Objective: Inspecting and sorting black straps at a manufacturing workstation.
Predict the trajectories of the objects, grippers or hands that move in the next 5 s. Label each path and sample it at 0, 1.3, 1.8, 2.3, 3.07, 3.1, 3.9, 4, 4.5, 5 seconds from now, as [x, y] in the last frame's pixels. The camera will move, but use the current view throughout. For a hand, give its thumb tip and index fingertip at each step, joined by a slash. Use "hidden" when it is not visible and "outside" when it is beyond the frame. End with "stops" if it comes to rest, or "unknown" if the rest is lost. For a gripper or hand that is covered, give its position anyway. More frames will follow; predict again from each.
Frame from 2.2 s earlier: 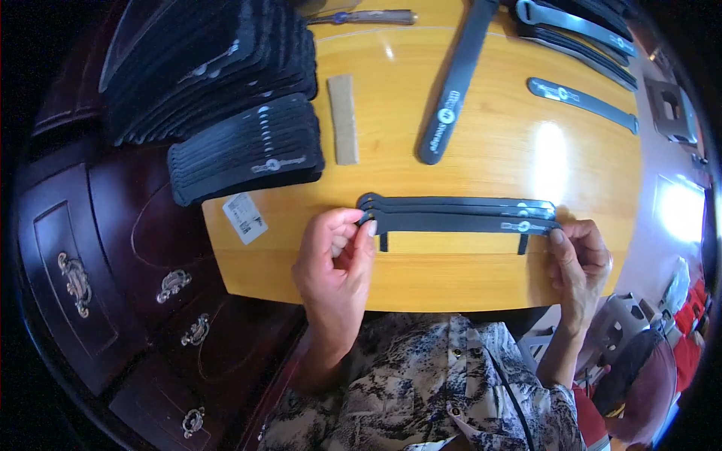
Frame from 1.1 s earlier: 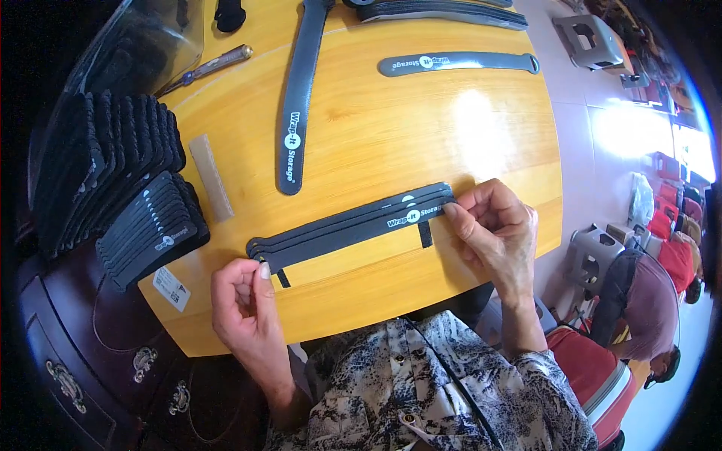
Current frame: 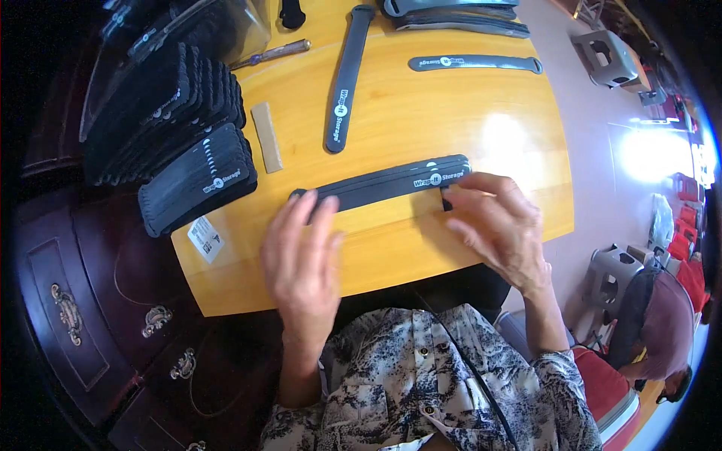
black logo strap: [478, 61] [477, 62] [491, 102] [550, 169] [432, 230] [426, 230] [385, 225] stops
right hand: [455, 221]/[457, 188] [474, 86]/[468, 53] [495, 105]/[494, 93] [541, 169]/[539, 169] [486, 209]/[482, 207] [490, 207]/[487, 207] [498, 208]/[500, 211] stops

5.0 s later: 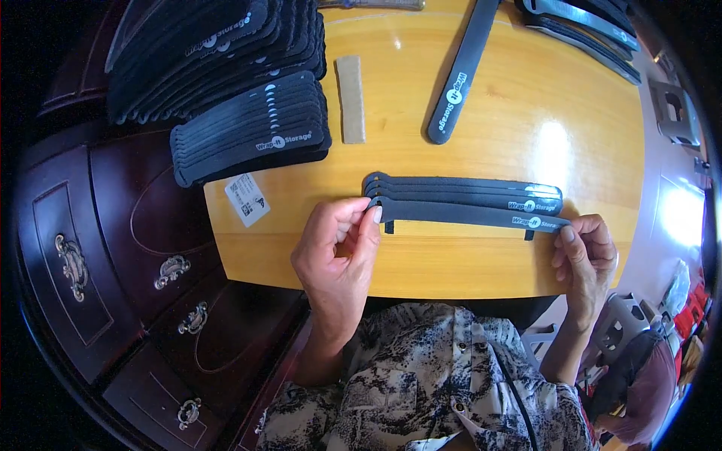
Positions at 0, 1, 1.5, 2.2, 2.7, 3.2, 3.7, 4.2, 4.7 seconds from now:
black logo strap: [474, 214] [485, 216] [481, 214] [479, 204] [472, 194] [477, 185] stops
bunch of black straps: [467, 62] [467, 62] [467, 62] [467, 62] [467, 62] [467, 62] [467, 62] [467, 62] [476, 47]
left hand: [376, 212]/[365, 205] [377, 213]/[369, 217] [373, 212]/[365, 214] [376, 202]/[372, 204] [373, 197]/[370, 197] [453, 245]/[457, 180] unknown
right hand: [567, 227]/[568, 231] [562, 227]/[561, 233] [557, 223]/[558, 233] [559, 204]/[566, 218] [551, 195]/[557, 205] [485, 261]/[487, 192] [494, 258]/[499, 183] [517, 223]/[530, 153] [443, 79]/[483, 47]

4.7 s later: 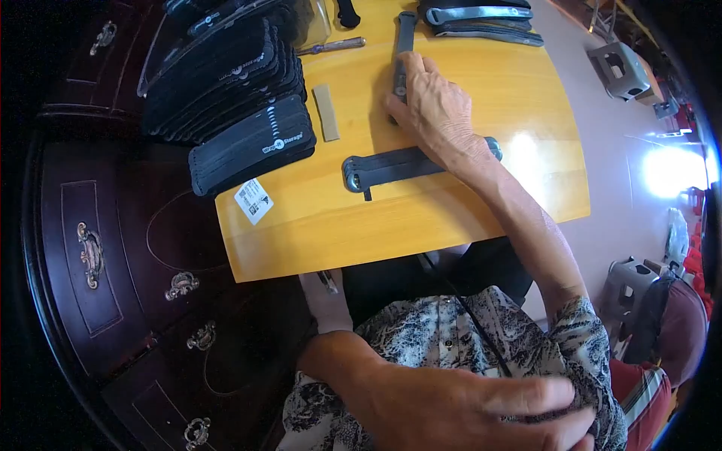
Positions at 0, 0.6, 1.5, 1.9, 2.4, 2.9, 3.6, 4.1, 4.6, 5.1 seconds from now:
bunch of black straps: [403, 65] [501, 128] [539, 208] [539, 203] [543, 204] [536, 202] [530, 190] [520, 189] [515, 181] [514, 174]
left hand: outside [479, 260]/[487, 232] [534, 254]/[531, 245] [537, 247]/[534, 243] [543, 261]/[537, 230] [523, 268]/[523, 250] [508, 263]/[512, 253] [503, 260]/[508, 251] [503, 251]/[506, 243] [498, 247]/[505, 239]
right hand: [384, 97]/[410, 64] [534, 208]/[525, 155] [533, 270]/[532, 261] [538, 266]/[532, 256] [537, 285]/[545, 266] [538, 279]/[546, 264] [528, 271]/[536, 258] [524, 264]/[526, 257] [517, 250]/[518, 246] [518, 248]/[514, 241]

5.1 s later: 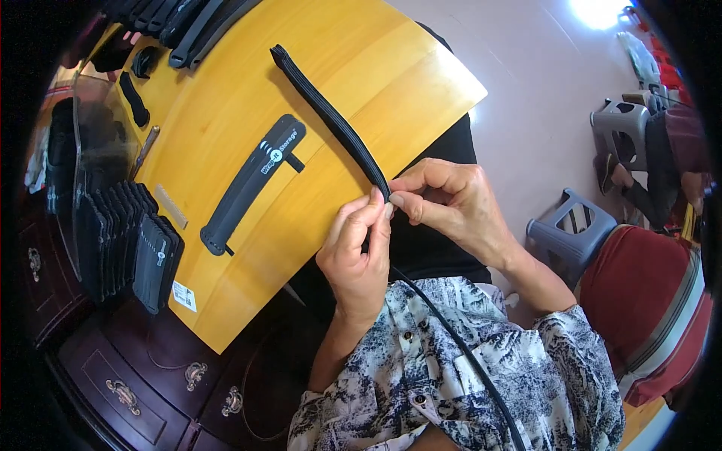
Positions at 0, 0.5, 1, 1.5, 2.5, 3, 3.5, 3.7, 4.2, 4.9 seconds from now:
bunch of black straps: [340, 122] [339, 126] [339, 128] [334, 132] [402, 115] [389, 111] [380, 109] [375, 107] [365, 103] [365, 116]
left hand: [383, 207]/[380, 196] [387, 207]/[381, 197] [388, 205]/[381, 195] [388, 204]/[382, 194] [393, 209]/[386, 180] [374, 199]/[377, 183] [364, 192]/[376, 177] [361, 191]/[373, 171] [365, 186]/[369, 171] [366, 199]/[374, 201]
right hand: [398, 197]/[396, 190] [402, 192]/[398, 193] [401, 191]/[396, 192] [401, 192]/[401, 189] [408, 210]/[426, 208] [387, 211]/[409, 208] [379, 200]/[409, 199] [379, 199]/[407, 196] [378, 197]/[395, 182] [383, 213]/[410, 212]

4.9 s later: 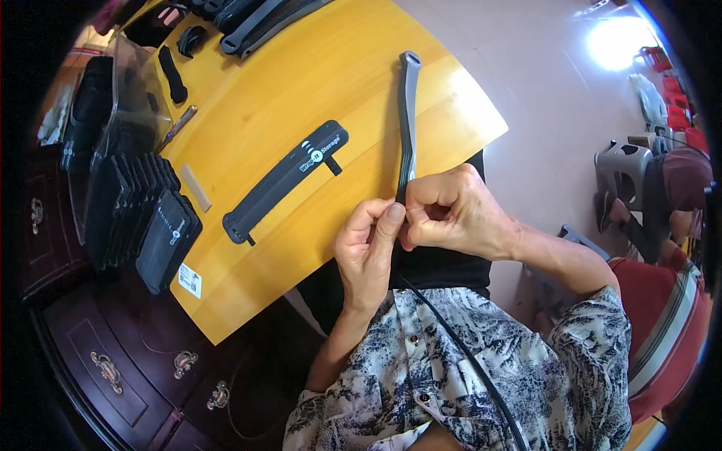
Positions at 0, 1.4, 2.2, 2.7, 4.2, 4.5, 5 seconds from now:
bunch of black straps: [407, 135] [410, 132] [445, 136] [462, 145] [419, 148] [414, 149] [412, 156]
black logo strap: hidden hidden hidden [476, 127] [339, 30] [337, 34] [330, 32]
left hand: [398, 206]/[403, 210] [402, 206]/[397, 221] [425, 206]/[427, 225] [443, 197]/[450, 222] [382, 210]/[386, 208] stops
right hand: [412, 220]/[434, 223] [419, 230]/[428, 223] [441, 242]/[450, 223] [460, 168]/[457, 165] [287, 71]/[287, 61] [281, 73]/[287, 61] [345, 38]/[343, 39]

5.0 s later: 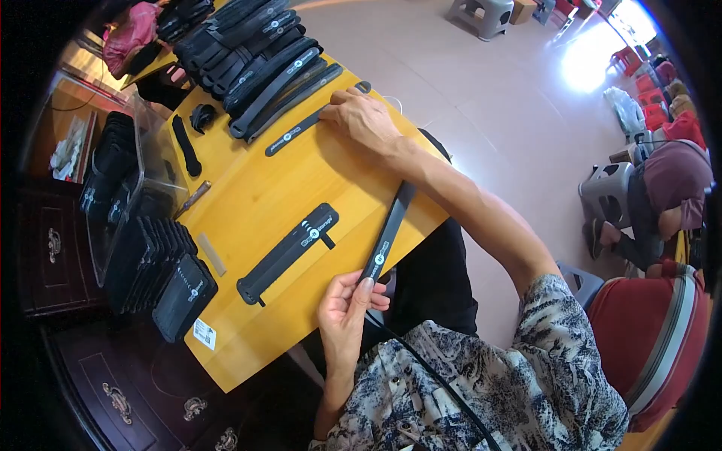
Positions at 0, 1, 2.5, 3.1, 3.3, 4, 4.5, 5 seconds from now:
bunch of black straps: [391, 228] [412, 223] [393, 212] [397, 218] [395, 218] [416, 224] [408, 223] [430, 234]
left hand: [367, 280]/[369, 274] [386, 289]/[395, 283] [414, 286]/[414, 278] [420, 289]/[415, 283] [421, 289]/[414, 283] [419, 291]/[412, 275] [412, 284]/[411, 277] [423, 305]/[423, 296]
right hand: [330, 121]/[328, 121] [410, 294]/[418, 277] [432, 281]/[430, 271] [431, 282]/[433, 277] [431, 280]/[431, 277] [434, 287]/[443, 287] [424, 300]/[419, 270] [460, 189]/[448, 197]

